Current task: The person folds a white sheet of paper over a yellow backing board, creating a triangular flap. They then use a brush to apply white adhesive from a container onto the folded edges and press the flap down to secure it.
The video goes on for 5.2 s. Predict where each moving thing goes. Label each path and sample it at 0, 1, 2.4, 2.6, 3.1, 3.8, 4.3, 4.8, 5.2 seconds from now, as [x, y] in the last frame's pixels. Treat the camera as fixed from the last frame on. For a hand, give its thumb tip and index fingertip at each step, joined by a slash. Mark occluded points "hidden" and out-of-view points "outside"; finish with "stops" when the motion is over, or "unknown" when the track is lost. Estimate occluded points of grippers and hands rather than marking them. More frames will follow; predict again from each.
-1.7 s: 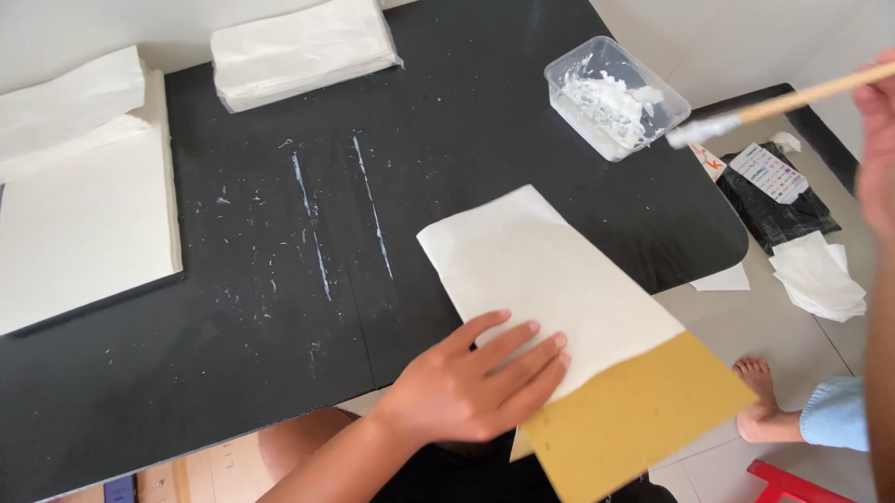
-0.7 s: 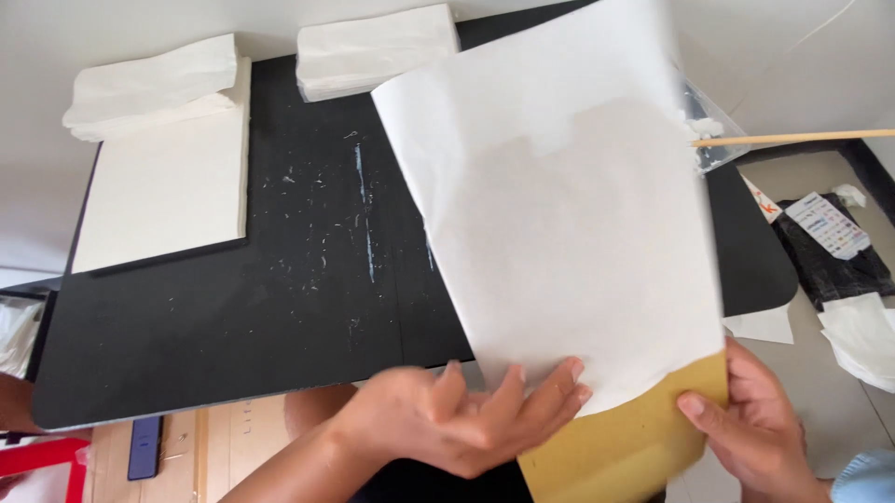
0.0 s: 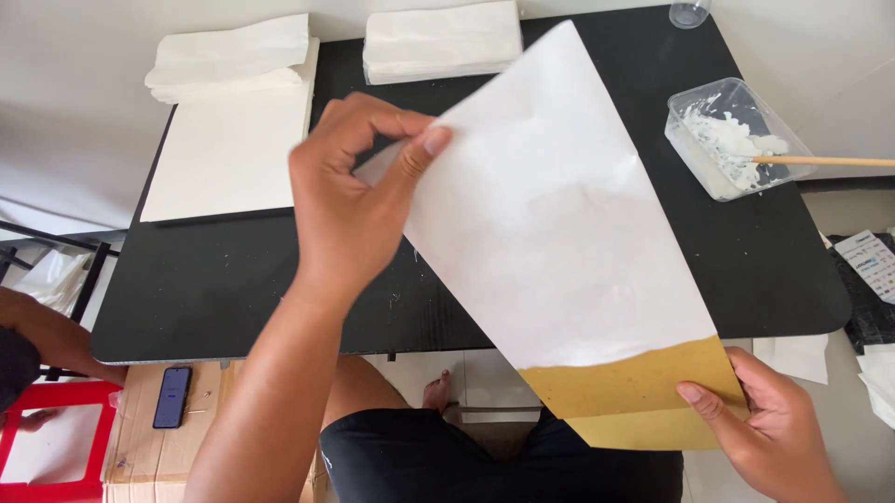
white paper sleeve: [552, 217] [559, 143] [590, 127] [601, 132] [506, 144] [586, 184] [575, 177] [575, 175] [576, 186]
yellow backing board: [636, 395] [581, 371] [580, 364] [592, 369] [642, 312] [604, 355] [616, 330] [609, 326] [611, 335]
left hand: [447, 134]/[439, 138] [549, 280]/[452, 193] [549, 270]/[537, 262] [542, 260]/[543, 266] [543, 251]/[542, 212] [542, 156]/[530, 145] [526, 155]/[516, 142] [528, 154]/[518, 135] [535, 172]/[525, 147]
right hand: [687, 389]/[683, 377] [636, 337]/[624, 306] [636, 304]/[629, 262] [643, 312]/[652, 283] [627, 340]/[662, 264] [635, 259]/[640, 234] [610, 141]/[628, 127] [618, 149]/[635, 124] [603, 157]/[616, 129]

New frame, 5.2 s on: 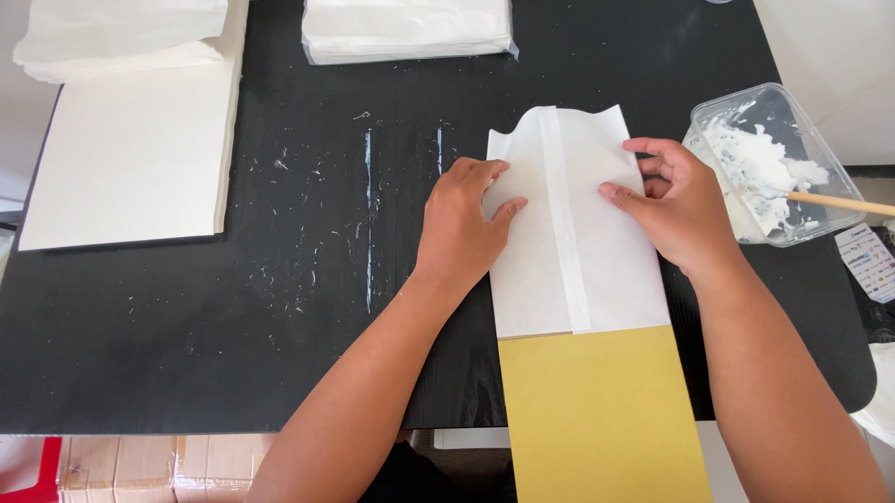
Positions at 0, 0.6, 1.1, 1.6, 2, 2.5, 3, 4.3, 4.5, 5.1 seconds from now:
white paper sleeve: [566, 221] [557, 221] [557, 226] [548, 237] [547, 240] [544, 243] [547, 245] [554, 249] [555, 242] [560, 248]
yellow backing board: [598, 416] [561, 416] [566, 420] [566, 422] [568, 425] [567, 425] [560, 424] [601, 430] [578, 426] [595, 433]
left hand: [516, 200]/[504, 167] [513, 183]/[495, 146] [516, 187]/[499, 155] [502, 201]/[500, 187] [495, 209]/[510, 195] [486, 221]/[529, 205] [508, 253]/[544, 245] [552, 323]/[556, 270] [551, 298]/[554, 260] [556, 329]/[560, 273]
right hand: [603, 187]/[621, 149] [599, 176]/[623, 153] [597, 180]/[618, 158] [597, 197]/[600, 183] [599, 200]/[592, 190] [596, 205]/[567, 201] [596, 247]/[560, 241] [564, 259]/[552, 234] [562, 254]/[554, 223] [565, 266]/[558, 219]

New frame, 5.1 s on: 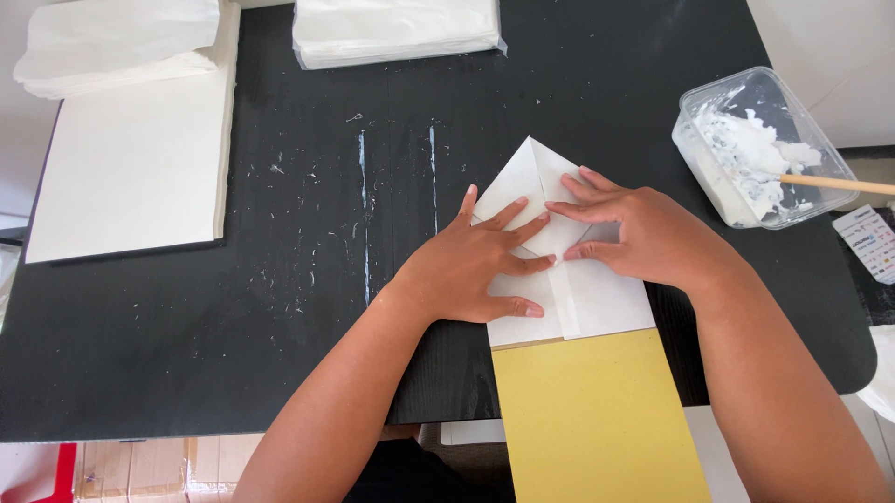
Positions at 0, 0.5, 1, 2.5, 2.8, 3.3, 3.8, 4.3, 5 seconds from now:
white paper sleeve: [554, 240] [555, 242] [559, 242] [553, 262] [554, 249] stops
yellow backing board: [594, 422] [595, 424] [587, 428] [568, 438] [570, 436] [577, 438] [571, 439] [576, 439] [581, 439]
left hand: [552, 321]/[555, 266] [553, 308]/[551, 274] [562, 310]/[561, 253] [559, 308]/[559, 272] [543, 240]/[531, 203] [560, 250]/[550, 189] [573, 209]/[546, 138] [548, 321]/[558, 288] [533, 272]/[516, 235]
right hand: [559, 259]/[550, 212] [567, 248]/[552, 202] [591, 242]/[565, 189] [547, 194]/[524, 152] [589, 214]/[576, 163] [598, 234]/[585, 185] [594, 234]/[584, 190] [592, 235]/[583, 193] [595, 229]/[586, 199]

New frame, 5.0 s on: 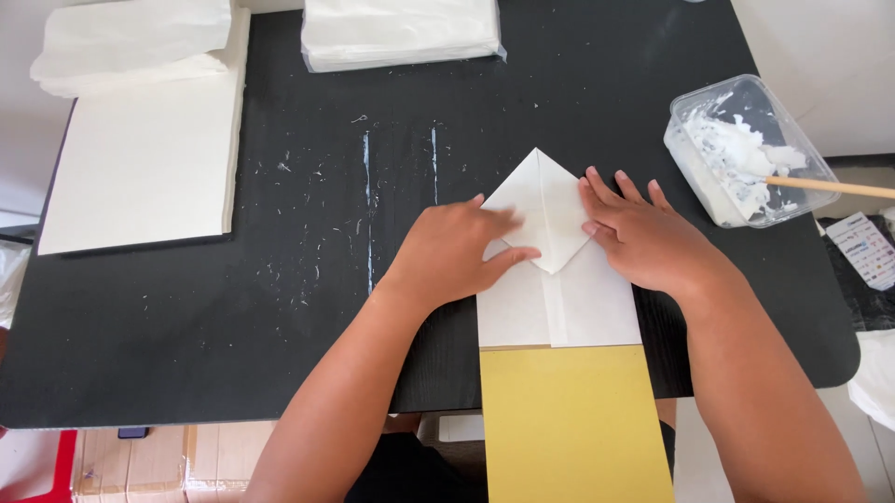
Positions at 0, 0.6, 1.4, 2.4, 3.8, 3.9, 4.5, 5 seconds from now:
yellow backing board: [573, 426] [566, 417] [580, 418] [560, 426] [551, 430] stops
left hand: [528, 265]/[513, 231] [544, 306]/[553, 281] [511, 263]/[523, 236] [533, 247]/[539, 237] [525, 242]/[530, 236] [524, 244]/[528, 234] [515, 240]/[519, 230] [527, 241]/[529, 231]
right hand: [589, 225]/[580, 197] [573, 239]/[552, 226] [565, 260]/[554, 249] [563, 243]/[554, 247] [561, 224]/[552, 212] [562, 222]/[551, 212] [553, 248]/[555, 203] [570, 225]/[570, 171]

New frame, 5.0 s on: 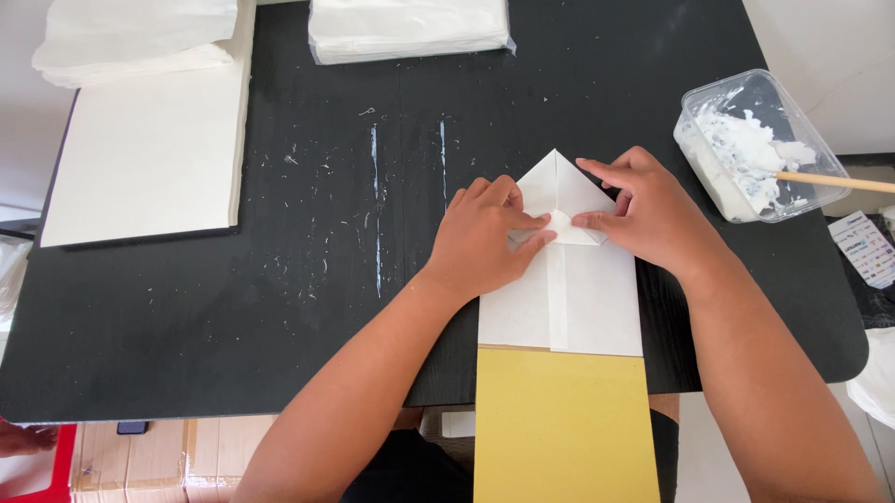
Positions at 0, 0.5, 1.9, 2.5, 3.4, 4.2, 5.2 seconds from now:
white paper sleeve: [558, 258] [555, 261] [544, 282] [547, 281] [553, 283] [558, 283] [568, 273]
yellow backing board: [564, 428] [569, 429] [598, 440] [606, 438] [607, 436] [623, 433] [611, 430]
left hand: [539, 235]/[541, 225] [534, 219]/[517, 200] [535, 196]/[534, 179] [528, 205]/[532, 179] [521, 225]/[543, 209] [536, 226]/[542, 194] [535, 249]/[547, 219]
right hand: [582, 219]/[582, 166] [574, 228]/[606, 183] [552, 241]/[566, 202] [552, 245]/[567, 198] [554, 238]/[570, 195] [556, 244]/[562, 202] [570, 231]/[580, 188]

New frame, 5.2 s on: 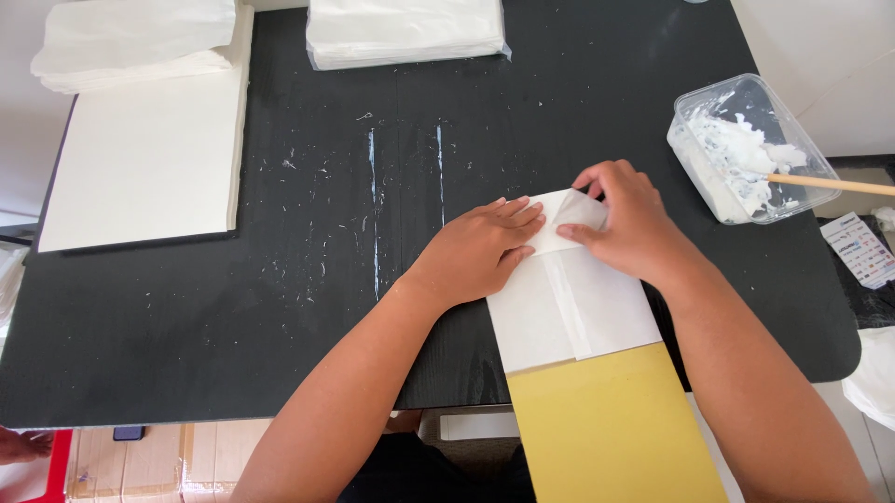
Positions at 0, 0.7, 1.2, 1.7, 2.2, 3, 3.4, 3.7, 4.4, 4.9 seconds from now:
wooden glue brush: [834, 183] [834, 183] [834, 183] [834, 183] [834, 183] [834, 183] outside outside outside outside
left hand: [533, 251]/[545, 221] [535, 243]/[550, 223] [537, 242]/[547, 223] [534, 241]/[547, 224] [534, 241]/[547, 225] [544, 267]/[535, 235] [540, 251]/[535, 245] [555, 253]/[567, 203] [556, 273]/[577, 211] [556, 274]/[579, 217]
right hand: [568, 233]/[577, 191] [566, 243]/[561, 193] [557, 245]/[551, 194] [564, 237]/[571, 189] [551, 244]/[553, 194] outside outside outside/[873, 81] outside outside

